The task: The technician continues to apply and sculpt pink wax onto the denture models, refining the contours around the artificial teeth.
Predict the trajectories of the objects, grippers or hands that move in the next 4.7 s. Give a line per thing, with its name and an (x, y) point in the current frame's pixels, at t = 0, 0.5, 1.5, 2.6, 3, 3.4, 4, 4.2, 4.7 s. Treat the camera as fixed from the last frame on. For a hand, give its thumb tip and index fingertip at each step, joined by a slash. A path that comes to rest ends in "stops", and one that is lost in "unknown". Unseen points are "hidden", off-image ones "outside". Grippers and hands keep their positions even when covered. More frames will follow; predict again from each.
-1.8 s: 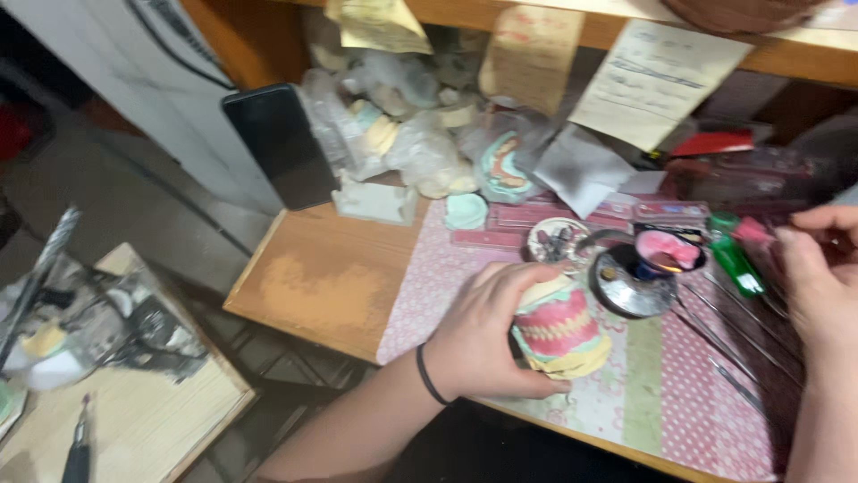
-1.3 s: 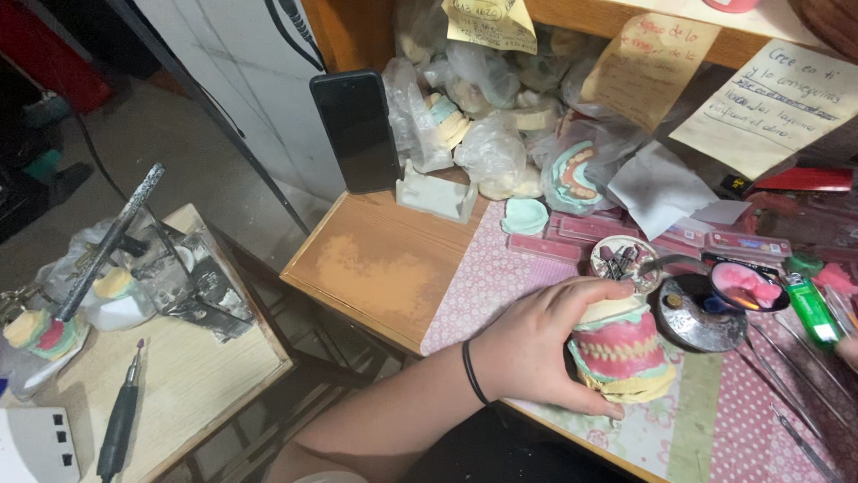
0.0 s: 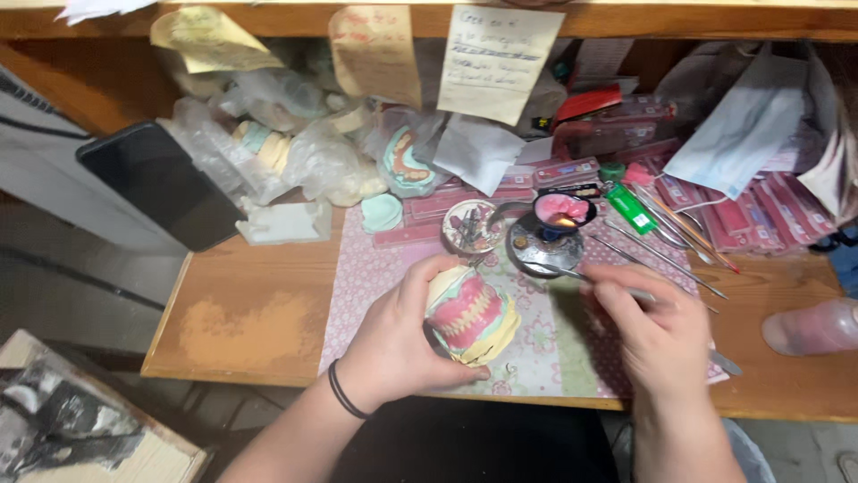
denture model with pink wax on articulator: (471, 317) (512, 310) (513, 317) stops
metal wax spatula: (601, 283) (638, 259) (641, 249) (588, 330) (626, 304) (636, 246) (612, 309) (598, 325) (586, 335)
left hand: (478, 375)/(455, 263) (526, 374)/(491, 254) (525, 380)/(492, 263) stops
right hand: (598, 282)/(589, 275) (632, 249)/(619, 243) (649, 243)/(636, 239) (612, 346)/(596, 335) (644, 313)/(626, 303) (652, 240)/(634, 238) (637, 315)/(614, 308) (623, 339)/(601, 325) (611, 346)/(585, 334)

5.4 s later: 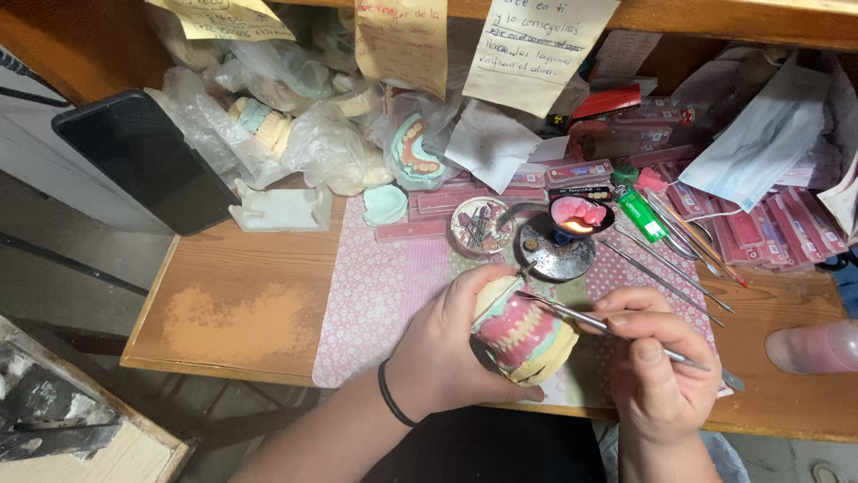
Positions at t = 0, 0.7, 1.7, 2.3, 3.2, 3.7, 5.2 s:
metal wax spatula: (613, 330) (619, 327) (640, 332) (617, 349) (615, 338) (617, 342) (657, 239)
right hand: (642, 347)/(614, 332) (647, 342)/(622, 330) (669, 347)/(640, 331) (648, 368)/(623, 352) (649, 357)/(621, 340) (651, 362)/(626, 347) (657, 225)/(643, 231)

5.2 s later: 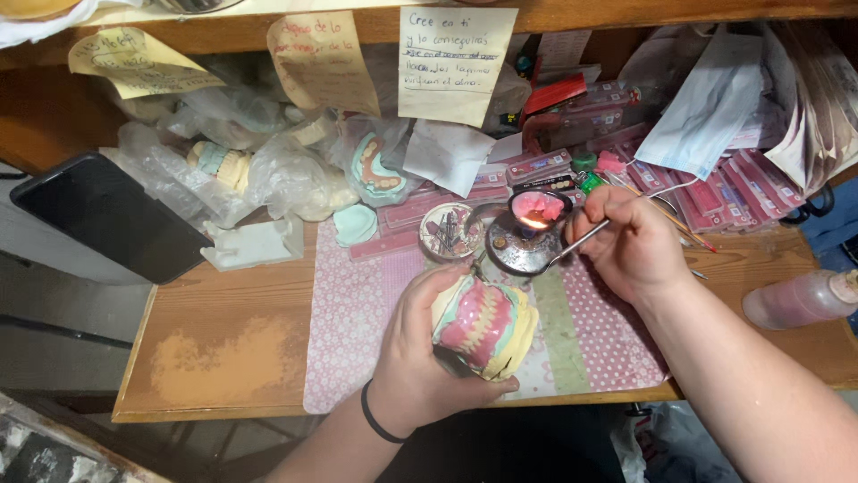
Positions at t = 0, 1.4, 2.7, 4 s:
denture model with pink wax on articulator: (483, 326) (489, 333) (461, 325) (470, 329)
metal wax spatula: (610, 223) (602, 266) (610, 279) (603, 278)
round metal alcohol burner: (523, 244) (524, 263) stops
left hand: (512, 382)/(455, 273) (518, 395)/(459, 284) (494, 382)/(431, 277) (499, 395)/(453, 279)
right hand: (608, 209)/(596, 217) (614, 262)/(594, 256) (626, 274)/(605, 271) (621, 278)/(604, 272)

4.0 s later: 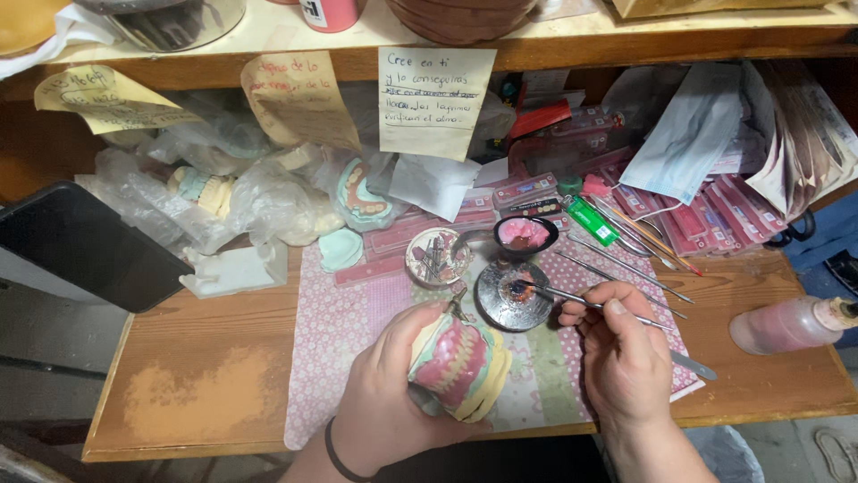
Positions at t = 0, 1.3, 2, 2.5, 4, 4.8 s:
denture model with pink wax on articulator: (459, 362) (461, 374) (461, 380) (459, 381) (455, 369) (461, 373)
metal wax spatula: (593, 306) (548, 387) (539, 401) (543, 393) (579, 348) (609, 288)
left hand: (489, 432)/(440, 310) (480, 422)/(435, 322) (483, 430)/(437, 330) (487, 434)/(436, 331) (478, 434)/(417, 327) (488, 431)/(438, 315)
right hand: (611, 306)/(594, 299) (567, 403)/(534, 385) (558, 419)/(523, 400) (561, 411)/(529, 390) (595, 364)/(578, 343) (618, 287)/(605, 276)

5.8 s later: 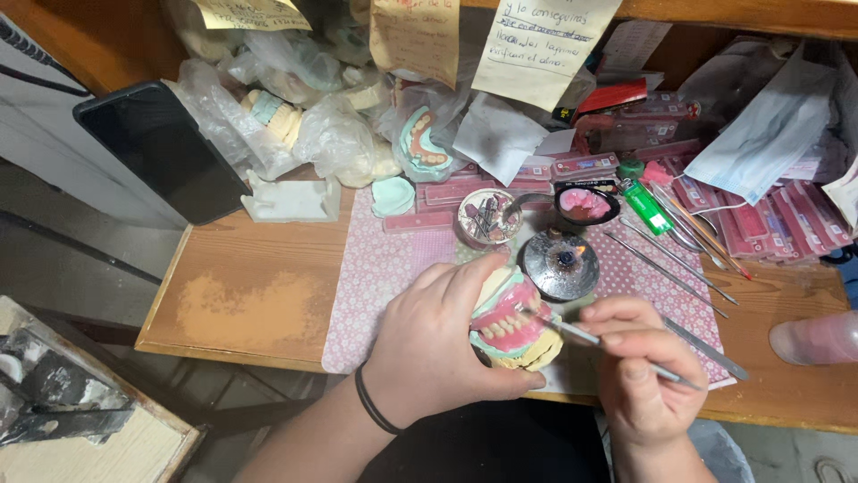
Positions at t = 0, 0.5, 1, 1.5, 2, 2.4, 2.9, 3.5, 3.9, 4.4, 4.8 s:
denture model with pink wax on articulator: (515, 321) (516, 321) (513, 321) (508, 322) (499, 321) (483, 320) (474, 330) (486, 323) (504, 327) stops
metal wax spatula: (613, 349) (625, 337) (596, 360) (694, 268) (689, 291) (689, 312) (665, 317) (698, 321) stops
pinkish plastic torch bottle: (816, 339) (816, 339) (816, 339) (816, 339) (816, 339) (816, 339) (816, 339) (816, 339) (857, 344) (571, 348) (561, 341)
left hand: (537, 382)/(503, 257) (536, 385)/(503, 258) (540, 387)/(503, 260) (527, 383)/(497, 263) (513, 382)/(486, 262) (484, 377)/(480, 266) (457, 382)/(486, 274) (469, 373)/(493, 273) (477, 370)/(507, 278) (469, 371)/(503, 279) (472, 374)/(500, 282)
right hand: (628, 365)/(608, 347) (638, 350)/(617, 333) (612, 377)/(590, 358) (684, 262)/(678, 252) (685, 295)/(675, 265) (663, 305)/(657, 299) (651, 309)/(652, 299) outside (811, 335)/outside (557, 391)/(597, 322) (547, 385)/(585, 316)

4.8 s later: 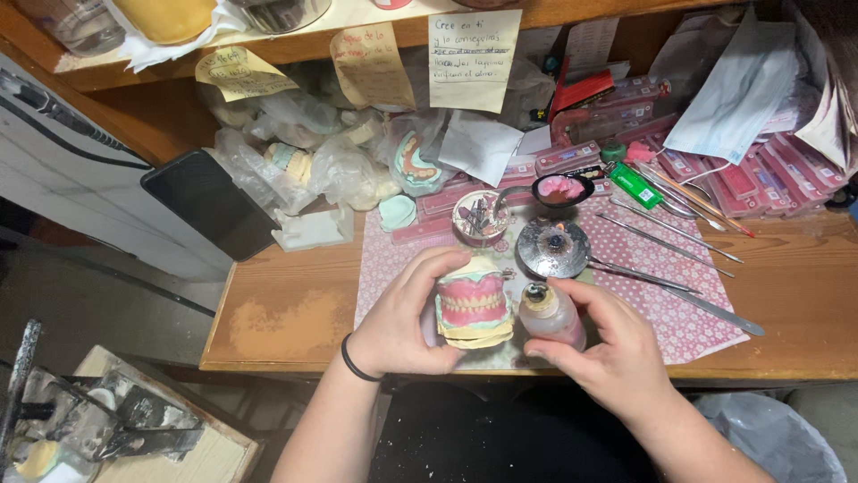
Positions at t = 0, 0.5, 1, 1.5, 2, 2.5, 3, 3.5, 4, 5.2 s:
pinkish plastic torch bottle: (548, 315) (547, 317) (646, 291) (821, 269) (827, 265) stops
thin metal wax carver: (676, 231) (676, 231) (676, 231) (676, 231) (676, 231) (664, 225) (695, 241) (672, 224) (663, 220) (590, 274)
left hand: (457, 345)/(466, 261) (452, 356)/(459, 264) (468, 366)/(464, 273) (472, 361)/(453, 273) (470, 354)/(451, 270) (463, 357)/(452, 257) (457, 355)/(450, 257) (467, 358)/(451, 261) (466, 357)/(454, 260) (456, 354)/(449, 255)
right hand: (531, 351)/(557, 285) (531, 351)/(550, 289) (626, 317)/(660, 284) (794, 278)/(837, 250) (692, 260)/(700, 250) (695, 269)/(699, 251) (646, 244)/(648, 244) (683, 246)/(682, 227) (704, 245)/(694, 226) (505, 281)/(516, 275)

